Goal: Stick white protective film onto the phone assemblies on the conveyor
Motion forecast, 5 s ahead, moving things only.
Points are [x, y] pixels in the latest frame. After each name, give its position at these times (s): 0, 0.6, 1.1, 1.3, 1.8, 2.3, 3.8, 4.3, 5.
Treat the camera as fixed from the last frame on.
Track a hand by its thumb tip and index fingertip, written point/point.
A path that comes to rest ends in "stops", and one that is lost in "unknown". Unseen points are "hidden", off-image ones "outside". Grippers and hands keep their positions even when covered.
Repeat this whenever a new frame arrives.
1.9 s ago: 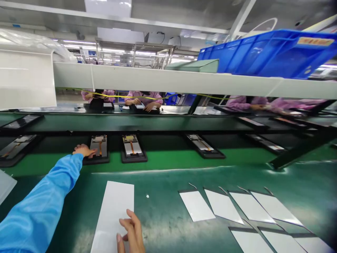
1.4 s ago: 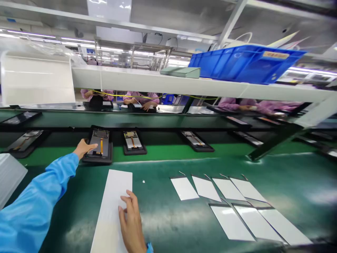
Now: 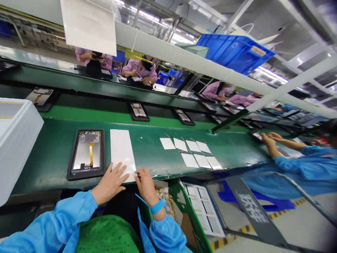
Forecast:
flat white panel with wire lead: hidden hidden hidden hidden [5, 110] [5, 110] [5, 110] [7, 110] [77, 154]
small translucent tape piece: hidden hidden hidden [142, 168] [91, 142] [85, 140] hidden hidden hidden
left hand: [125, 189]/[131, 176] [122, 188]/[130, 176] [122, 188]/[130, 176] [123, 188]/[130, 175] [90, 165]/[98, 157] [77, 153]/[86, 146] [86, 148]/[90, 142] [9, 106]/outside [65, 150]/[67, 148]
right hand: [138, 177]/[135, 175] [139, 178]/[135, 175] [140, 178]/[137, 180] [144, 166]/[145, 168] [93, 140]/[94, 136] [90, 139]/[90, 136] [121, 168]/[119, 167] unknown

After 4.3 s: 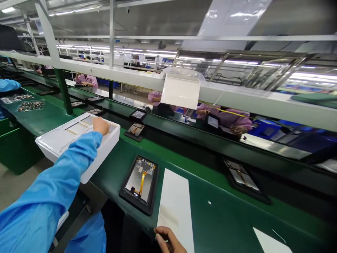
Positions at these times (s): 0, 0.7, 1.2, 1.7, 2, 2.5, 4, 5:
flat white panel with wire lead: [109, 129] [133, 177] [144, 215] [150, 227] [151, 221] outside [118, 199] [140, 182]
tan adhesive backing strip: hidden [145, 175] [158, 219] [182, 230] hidden hidden hidden hidden
tan adhesive backing strip: hidden [123, 186] [136, 219] [139, 226] [146, 227] [170, 238] hidden hidden
left hand: [113, 127]/[108, 128] [130, 169]/[131, 168] [151, 205]/[153, 203] [152, 208]/[160, 209] [154, 205]/[159, 202] [161, 216]/[177, 231] [116, 191]/[115, 184] [140, 177]/[136, 170]

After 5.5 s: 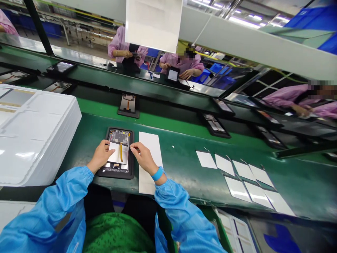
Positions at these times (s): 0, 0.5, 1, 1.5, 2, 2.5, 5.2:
black tablet assembly with yellow ribbon: [117, 153] [117, 153] [117, 153] [117, 153] [118, 152] [122, 115] [140, 108]
black tablet assembly with yellow ribbon: [128, 105] [128, 105] [128, 105] [128, 105] [128, 105] [128, 105] [124, 160]
flat white panel with wire lead: [118, 153] [118, 154] [118, 154] [118, 154] [118, 155] [124, 116] [140, 109]
left hand: [116, 150]/[111, 144] [116, 151]/[111, 144] [114, 151]/[111, 145] [113, 151]/[110, 149] [110, 151]/[104, 143] [117, 114]/[111, 109] [113, 158]/[109, 149]
right hand: [133, 148]/[130, 149] [128, 153]/[125, 155] [126, 157]/[122, 156] [126, 158]/[121, 157] [130, 161]/[129, 153] [162, 151]/[159, 145] [131, 193]/[134, 178]

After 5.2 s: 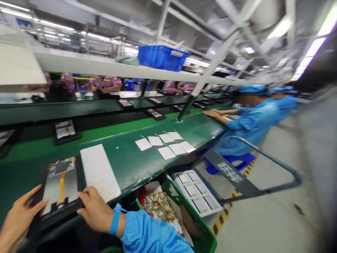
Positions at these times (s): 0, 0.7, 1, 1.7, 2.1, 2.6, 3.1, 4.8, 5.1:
black tablet assembly with yellow ribbon: [59, 190] [52, 194] stops
small translucent tape piece: hidden [97, 178] [98, 179] [76, 169] [51, 183] [50, 181] [52, 177] hidden hidden
left hand: [45, 196]/[40, 189] [90, 198]/[96, 186] [90, 198]/[96, 186] [84, 199]/[89, 187] [38, 204]/[52, 190] [43, 195]/[54, 183] [54, 188]/[57, 180] unknown
right hand: [75, 219]/[74, 200] [104, 177]/[101, 176] [104, 180]/[100, 178] [76, 166]/[81, 162] [56, 174]/[59, 170] [58, 174]/[59, 171] [59, 174]/[56, 171] unknown

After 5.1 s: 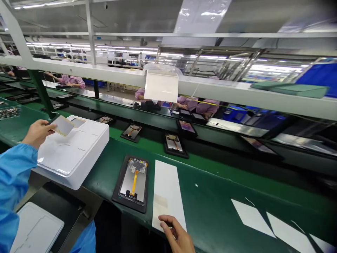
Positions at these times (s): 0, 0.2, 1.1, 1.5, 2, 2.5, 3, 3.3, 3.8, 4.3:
flat white panel with wire lead: [62, 126] [93, 152] [143, 210] [148, 229] [151, 217] [164, 247] outside outside [131, 231] [112, 194]
tan adhesive backing strip: hidden [105, 148] [157, 212] [174, 220] hidden hidden hidden hidden hidden hidden
tan adhesive backing strip: [61, 133] [83, 163] [135, 214] [136, 232] [145, 226] [168, 233] hidden hidden hidden hidden
left hand: [58, 121]/[55, 124] [88, 147]/[88, 141] [145, 198]/[146, 193] [152, 213]/[154, 208] [150, 205]/[152, 197] [162, 221]/[170, 222] [185, 244]/[192, 245] [179, 245]/[177, 225] [125, 219]/[126, 203] [109, 186]/[107, 175]
right hand: [163, 221]/[160, 219] [157, 217]/[153, 211] [164, 236]/[156, 231] [188, 226]/[183, 227] [153, 249]/[146, 241] [187, 248]/[184, 250] outside outside [141, 225]/[139, 208] [134, 180]/[134, 172]

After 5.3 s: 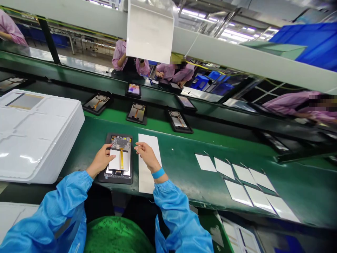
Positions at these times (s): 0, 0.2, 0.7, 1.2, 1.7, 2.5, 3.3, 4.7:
black tablet assembly with yellow ribbon: [117, 158] [117, 158] [117, 158] [117, 158] [117, 158] [117, 158] [136, 116] [146, 116]
black tablet assembly with yellow ribbon: [137, 113] [137, 113] [137, 113] [137, 113] [137, 113] [137, 113] [137, 113] [119, 171]
flat white panel with wire lead: [118, 160] [120, 160] [120, 160] [119, 160] [119, 160] [119, 160] [137, 117] [146, 116]
left hand: [117, 156]/[113, 147] [118, 156]/[114, 146] [116, 156]/[114, 145] [116, 156]/[114, 146] [115, 156]/[115, 146] [114, 156]/[105, 145] [134, 115]/[126, 108] [112, 160]/[108, 150]
right hand: [136, 148]/[135, 145] [137, 154]/[136, 151] [133, 157]/[131, 154] [131, 161]/[126, 158] [128, 164]/[125, 160] [127, 165]/[127, 157] [169, 127]/[171, 124] [200, 231]/[195, 217]

